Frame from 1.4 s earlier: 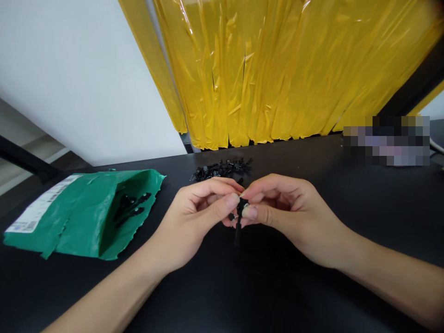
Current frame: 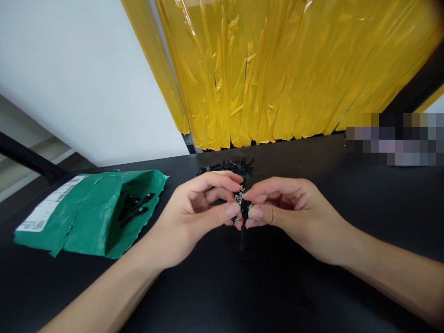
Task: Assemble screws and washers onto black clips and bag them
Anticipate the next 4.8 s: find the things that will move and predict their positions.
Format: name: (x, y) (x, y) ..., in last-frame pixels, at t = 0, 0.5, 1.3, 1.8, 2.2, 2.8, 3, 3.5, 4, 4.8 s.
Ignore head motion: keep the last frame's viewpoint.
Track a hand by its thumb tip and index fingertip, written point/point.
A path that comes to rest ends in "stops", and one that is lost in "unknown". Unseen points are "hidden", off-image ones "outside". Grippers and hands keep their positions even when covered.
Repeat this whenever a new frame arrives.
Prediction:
black plastic clip: (244, 220) (242, 215) (246, 231) (246, 228) (248, 221) (246, 222) (247, 221) (249, 221) (247, 218) hidden
left hand: (245, 207)/(246, 197) (237, 196)/(240, 208) (249, 214)/(249, 212) (246, 207)/(252, 207) (241, 201)/(245, 212) (238, 192)/(247, 202) (249, 207)/(247, 215) (248, 209)/(249, 190) (244, 198)/(249, 204) (235, 193)/(230, 195)
right hand: (248, 216)/(245, 201) (247, 214)/(244, 199) (251, 221)/(253, 210) (251, 220)/(252, 210) (251, 218)/(248, 202) (249, 215)/(246, 204) (250, 214)/(247, 204) (251, 213)/(249, 204) (249, 212)/(243, 189) (252, 187)/(247, 176)

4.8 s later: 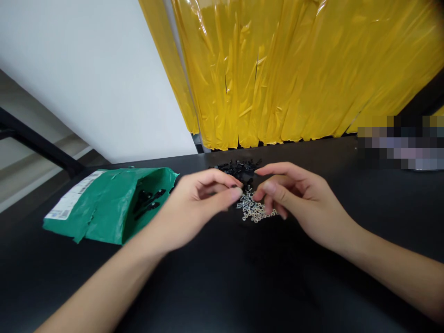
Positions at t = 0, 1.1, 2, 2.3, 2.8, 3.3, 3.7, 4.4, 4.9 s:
black plastic clip: hidden hidden hidden hidden hidden (219, 190) (233, 187) (242, 200) (250, 202)
small silver screw: hidden hidden hidden hidden hidden (253, 216) (268, 181) (253, 193) hidden
left hand: (244, 191)/(239, 193) (216, 192)/(232, 189) (227, 196)/(228, 195) (227, 192)/(228, 190) (225, 189)/(236, 178) (230, 193)/(231, 189) (238, 195)/(243, 181) (243, 199)/(240, 191) (252, 205)/(249, 203)
right hand: (260, 186)/(255, 176) (264, 189)/(267, 193) (258, 226)/(257, 225) (256, 221)/(258, 219) (256, 222)/(253, 213) (257, 224)/(250, 219) (269, 185)/(252, 178) (262, 203)/(253, 192) (257, 209)/(250, 195)

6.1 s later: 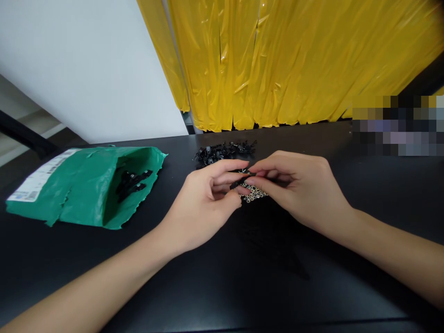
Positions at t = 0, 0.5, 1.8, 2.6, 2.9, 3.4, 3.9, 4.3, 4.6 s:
black plastic clip: (240, 180) (241, 181) (243, 175) (244, 185) (241, 185) (244, 189) (245, 183) (224, 168) (219, 159)
small silver screw: hidden hidden hidden (250, 184) hidden hidden hidden (212, 159) (214, 152)
left hand: (249, 193)/(251, 167) (246, 186)/(249, 176) (252, 180)/(245, 162) (248, 198)/(253, 182) (244, 193)/(247, 184) (248, 195)/(240, 196) (254, 193)/(248, 188) (227, 157)/(219, 169) (224, 156)/(213, 160)
right hand: (251, 181)/(249, 177) (249, 183)/(246, 181) (252, 186)/(251, 194) (258, 190)/(253, 198) (259, 195)/(247, 195) (250, 211)/(249, 199) (250, 189)/(250, 201) (248, 183)/(238, 173) (251, 200)/(244, 202)

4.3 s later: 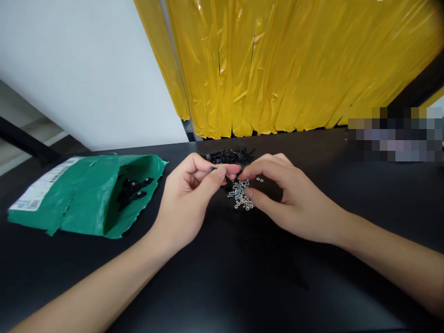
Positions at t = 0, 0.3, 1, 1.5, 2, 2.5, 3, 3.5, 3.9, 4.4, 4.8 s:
black plastic clip: (223, 178) (219, 168) (226, 173) (229, 179) (235, 187) (235, 189) (239, 184) (231, 187) (219, 176) (230, 170) (224, 180)
left hand: (227, 167)/(219, 179) (224, 165)/(213, 170) (236, 179)/(232, 168) (237, 186)/(234, 175) (245, 194)/(247, 192) (247, 198)/(246, 201) (246, 192)/(251, 191) (239, 191)/(246, 185) (227, 179)/(228, 172) (227, 169)/(231, 164) (228, 173)/(235, 168)
right hand: (247, 191)/(238, 182) (250, 208)/(244, 209) (247, 203)/(243, 207) (244, 204)/(243, 210) (243, 183)/(240, 185) (239, 188)/(240, 185) (242, 193)/(245, 188) (242, 188)/(241, 187) (248, 187)/(238, 186) (242, 189)/(237, 192) (247, 177)/(236, 173)

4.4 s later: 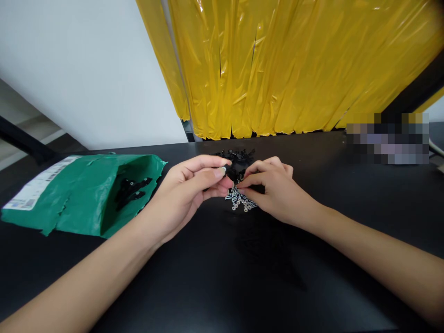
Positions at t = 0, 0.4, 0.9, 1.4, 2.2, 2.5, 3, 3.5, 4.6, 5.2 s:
black plastic clip: (230, 171) (223, 181) (227, 201) (242, 185) (224, 177) (228, 179) (231, 181) (232, 183) (235, 194) hidden
small silver washer: hidden hidden hidden hidden hidden hidden hidden (239, 177) (234, 188) (235, 195)
left hand: (227, 170)/(230, 165) (228, 174)/(234, 169) (235, 195)/(230, 186) (245, 188)/(241, 180) (233, 182)/(228, 177) (236, 184)/(231, 180) (235, 182)/(233, 182) (242, 187)/(239, 189) (244, 204)/(241, 202) (247, 202)/(245, 210)
right hand: (242, 190)/(236, 193) (246, 179)/(236, 174) (241, 200)/(227, 197) (248, 186)/(244, 185) (244, 173)/(244, 177) (238, 193)/(236, 191) (241, 187)/(240, 193) (241, 179)/(241, 183) (246, 194)/(232, 198) (248, 202)/(231, 206)

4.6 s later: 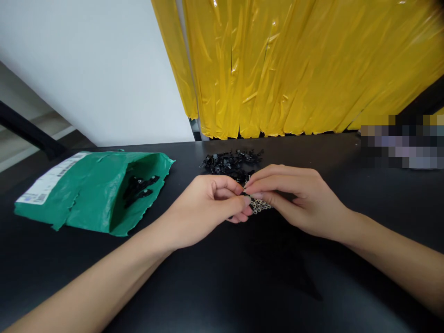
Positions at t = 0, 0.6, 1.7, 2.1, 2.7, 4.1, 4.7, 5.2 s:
black plastic clip: (245, 194) hidden (244, 192) (251, 187) (243, 192) (245, 196) stops
small silver washer: (245, 189) (248, 196) (251, 181) hidden hidden hidden hidden hidden
left hand: (255, 205)/(251, 203) (260, 203)/(257, 212) (255, 182)/(254, 200) (252, 189)/(253, 184) (250, 196)/(251, 190) (251, 200)/(253, 198) (252, 203)/(255, 198) (251, 204)/(253, 198)
right hand: (257, 195)/(243, 198) (261, 203)/(244, 208) (252, 192)/(245, 183) (252, 189)/(243, 181) (254, 183)/(252, 187) (256, 185)/(251, 187) (252, 194)/(253, 197) (251, 193)/(256, 202)

